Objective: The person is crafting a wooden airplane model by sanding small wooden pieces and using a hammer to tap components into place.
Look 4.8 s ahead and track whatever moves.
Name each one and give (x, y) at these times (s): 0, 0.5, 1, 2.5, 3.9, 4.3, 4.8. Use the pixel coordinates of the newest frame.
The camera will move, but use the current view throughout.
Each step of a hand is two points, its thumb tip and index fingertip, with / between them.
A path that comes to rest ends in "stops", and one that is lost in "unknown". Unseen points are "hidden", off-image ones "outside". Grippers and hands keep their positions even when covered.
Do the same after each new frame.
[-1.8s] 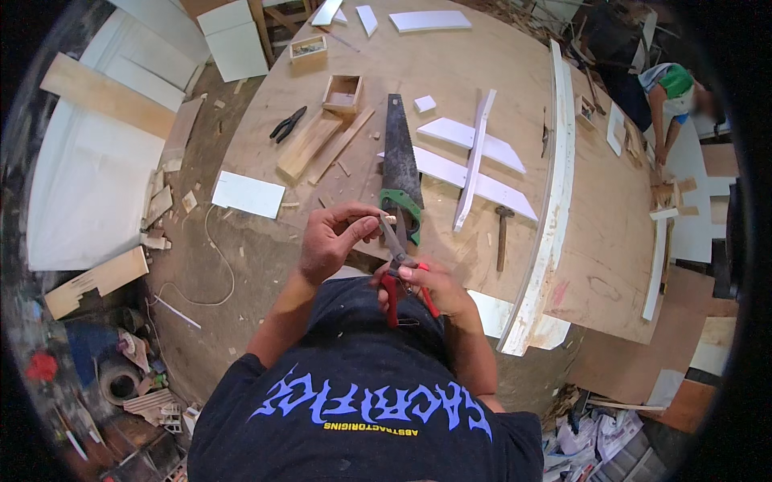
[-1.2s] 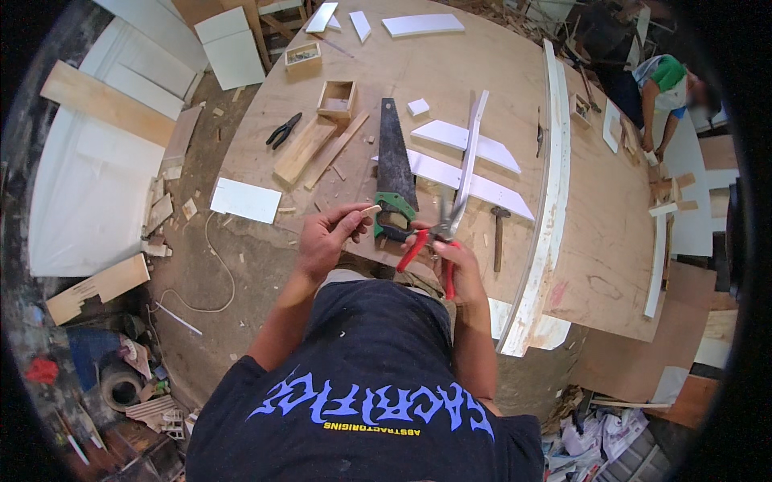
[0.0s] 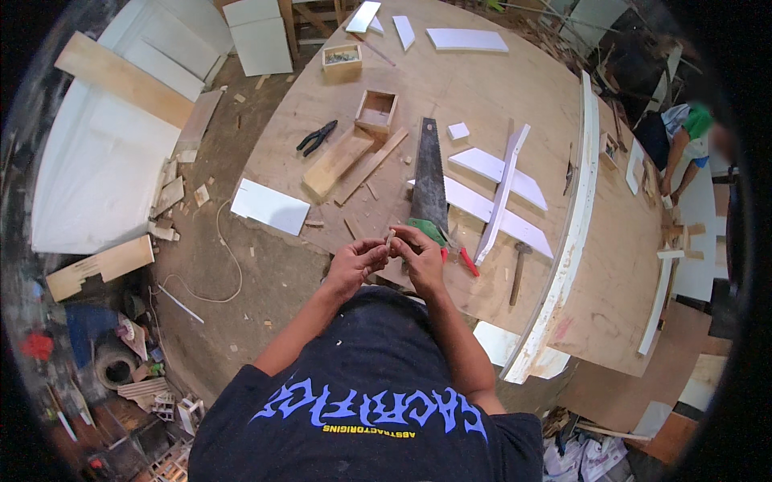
wooden sanding block with reddish sandpaper: (337, 163) (347, 157) (339, 169) (313, 145) (335, 149) (326, 140) (325, 145)
small white wooden strip: (390, 242) (396, 225) (367, 178) (328, 154) (356, 116) (345, 137) (350, 117)
left hand: (379, 245)/(386, 244) (347, 181)/(333, 153) (330, 183)/(350, 184) (307, 160)/(334, 162) (326, 165)/(352, 168) (320, 155)/(347, 158) (319, 160)/(344, 163)
right hand: (395, 240)/(391, 229) (402, 220)/(403, 215) (367, 184)/(374, 181) (324, 168)/(331, 155) (353, 130)/(359, 118) (344, 155)/(348, 140) (348, 137)/(352, 123)

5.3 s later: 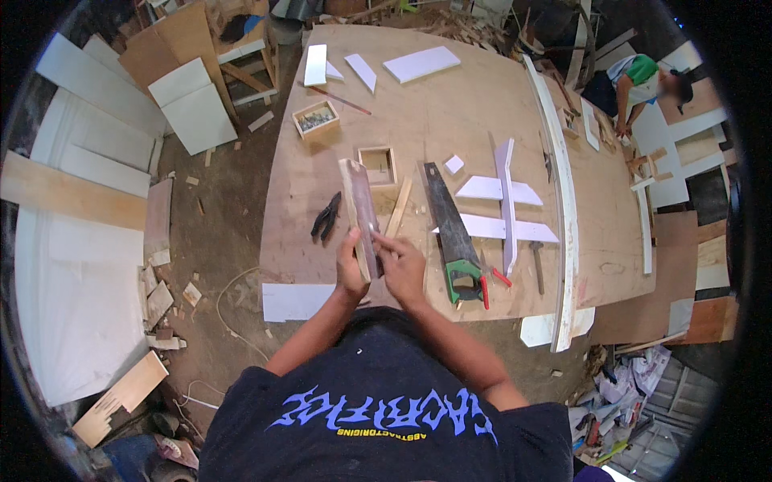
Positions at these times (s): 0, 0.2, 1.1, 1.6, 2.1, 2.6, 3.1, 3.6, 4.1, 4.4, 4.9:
wooden sanding block with reddish sandpaper: (361, 221) (378, 232) (367, 233) (349, 224) (381, 245) (406, 261) (419, 282) (442, 308) (449, 312) stops
small white wooden strip: (373, 230) (381, 191) (372, 215) (385, 254) (421, 257) (422, 282) (437, 303) (451, 288) (458, 313) (463, 303) (463, 291)
left hand: (354, 232)/(375, 223) (362, 239)/(381, 235) (358, 245)/(374, 239) (337, 234)/(362, 226) (362, 263)/(390, 251) (387, 272)/(415, 258) (396, 289)/(426, 275) (418, 322)/(448, 306) (422, 326)/(449, 304) (430, 324)/(455, 304) (426, 318)/(455, 303)
right hand: (378, 246)/(375, 234) (384, 212)/(382, 198) (379, 227)/(374, 213) (387, 256)/(384, 246) (423, 267)/(421, 249) (429, 313)/(425, 291) (445, 326)/(437, 309) (451, 310)/(449, 292) (462, 328)/(462, 317) (465, 315)/(466, 301) (463, 305)/(465, 289)

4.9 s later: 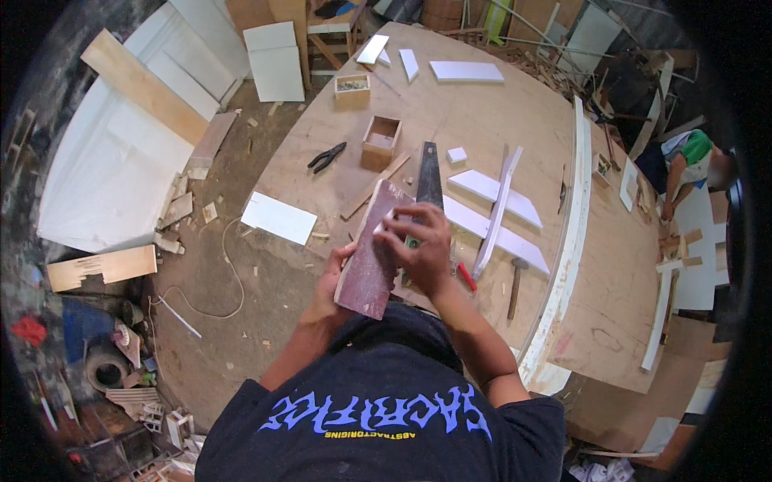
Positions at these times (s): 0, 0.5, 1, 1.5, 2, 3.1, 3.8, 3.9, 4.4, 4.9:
wooden sanding block with reddish sandpaper: (374, 249) (355, 237) (332, 210) (317, 188) (320, 170) (334, 177) (323, 184) (325, 184) (345, 195) (360, 218)
small white wooden strip: (386, 223) (357, 231) (321, 206) (324, 163) (319, 169) (344, 147) (309, 189) (322, 179) (344, 187) (365, 195)
left hand: (348, 241)/(383, 244) (330, 230)/(366, 232) (309, 203)/(335, 207) (298, 183)/(321, 190) (303, 166)/(323, 175) (318, 168)/(339, 175) (308, 175)/(336, 180) (310, 176)/(337, 182) (327, 184)/(353, 190) (339, 207)/(368, 210)
right hand: (382, 237)/(389, 221) (365, 242)/(365, 229) (332, 212)/(325, 196) (328, 174)/(323, 160) (329, 172)/(325, 162) (345, 156)/(342, 150) (326, 187)/(319, 183) (330, 187)/(324, 183) (352, 193)/(345, 185) (366, 207)/(364, 199)

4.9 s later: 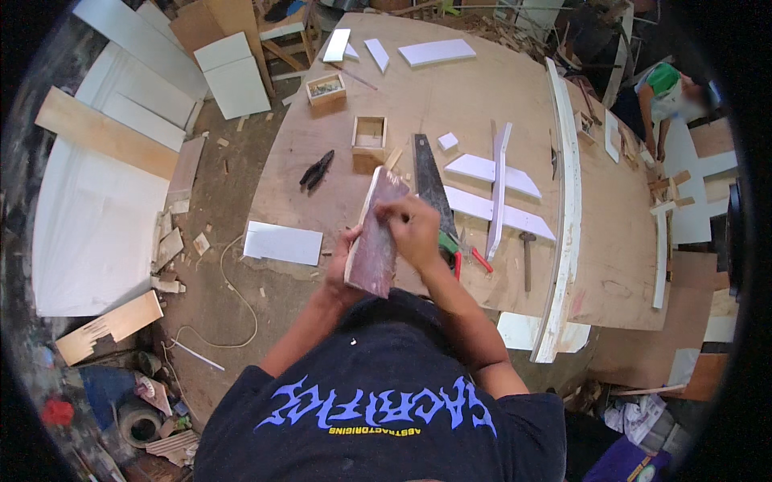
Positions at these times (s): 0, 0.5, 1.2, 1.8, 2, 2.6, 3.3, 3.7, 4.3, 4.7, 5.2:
wooden sanding block with reddish sandpaper: (376, 233) (397, 240) (401, 230) (406, 228) (408, 228) (410, 242) (396, 251) (349, 256) (339, 227) (328, 198) (321, 183)
small white wooden strip: (378, 208) (405, 204) (417, 218) (403, 220) (404, 211) (399, 227) (394, 216) (393, 238) hidden hidden hidden
small white wooden strip: hidden hidden hidden hidden hidden (384, 210) (384, 210) (384, 210) (376, 208) (358, 192) (279, 151)
left hand: (351, 225)/(383, 222) (375, 239)/(409, 233) (379, 231)/(413, 221) (380, 229)/(412, 222) (383, 228)/(416, 222) (386, 239)/(419, 240) (379, 248)/(406, 248) (333, 256)/(358, 256) (321, 230)/(348, 233) (309, 200)/(338, 203) (298, 180)/(323, 183)
right hand: (381, 221)/(377, 213) (414, 210)/(410, 206) (426, 227)/(428, 214) (433, 239)/(418, 217) (435, 229)/(419, 208) (436, 228)/(420, 211) (411, 234)/(406, 225) (393, 242)/(395, 237) (385, 219)/(388, 214) (368, 207)/(374, 207) (329, 191)/(320, 174)

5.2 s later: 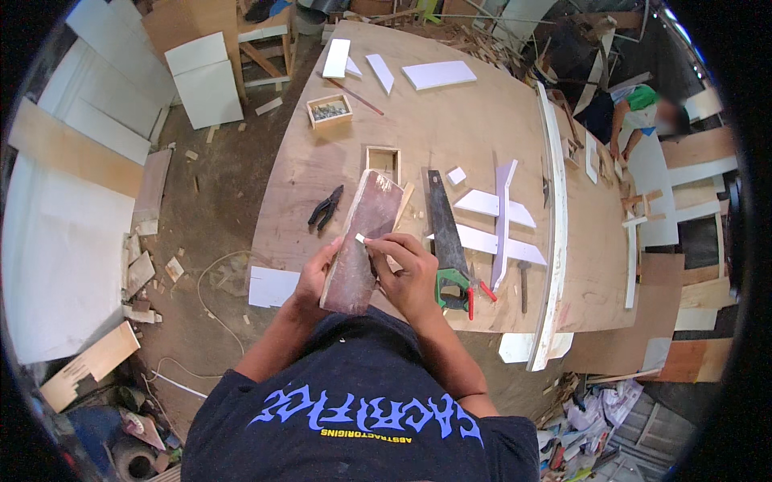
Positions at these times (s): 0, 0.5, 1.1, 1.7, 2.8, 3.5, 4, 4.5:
wooden sanding block with reddish sandpaper: (361, 242) (362, 250) (366, 259) (376, 264) (367, 253) (379, 246) (363, 239) (333, 251)
small white wooden strip: (362, 239) (366, 224) (378, 238) (409, 237) (369, 262) (394, 211) (376, 224) (426, 271)
left hand: (332, 237)/(364, 242) (337, 246)/(369, 249) (344, 253)/(375, 257) (354, 260)/(382, 265) (344, 251)/(371, 252) (358, 237)/(384, 243) (339, 230)/(372, 232) (316, 253)/(328, 252)
right hand: (376, 255)/(370, 239) (388, 240)/(375, 224) (388, 249)/(378, 236) (407, 250)/(404, 238) (382, 257)/(378, 245) (403, 224)/(390, 209) (385, 235)/(386, 226) (412, 274)/(421, 265)

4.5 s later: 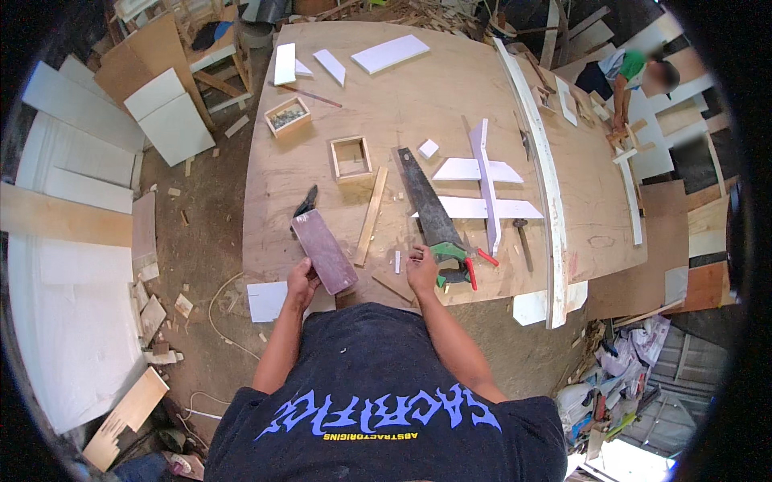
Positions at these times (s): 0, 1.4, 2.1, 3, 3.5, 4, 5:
small white wooden strip: (398, 261) (450, 260) (485, 277) (360, 245) (350, 229) (364, 235) (471, 280)
small white wooden strip: (417, 252) (463, 259) (473, 273) (361, 244) (355, 231) (365, 234) (463, 273)
small nail: hidden hidden hidden hidden hidden (397, 198) (475, 247)
left hand: (307, 257)/(318, 254) (440, 268)/(440, 262) (474, 283)/(464, 269) (360, 251)/(357, 247) (354, 237)/(351, 234) (364, 243)/(360, 237) (463, 279)/(459, 268)
right hand: (406, 258)/(414, 246) (465, 269)/(460, 259) (484, 280)/(479, 274) (392, 209)/(392, 201) (361, 163)/(363, 163) (401, 199)/(400, 199) (475, 249)/(474, 247)

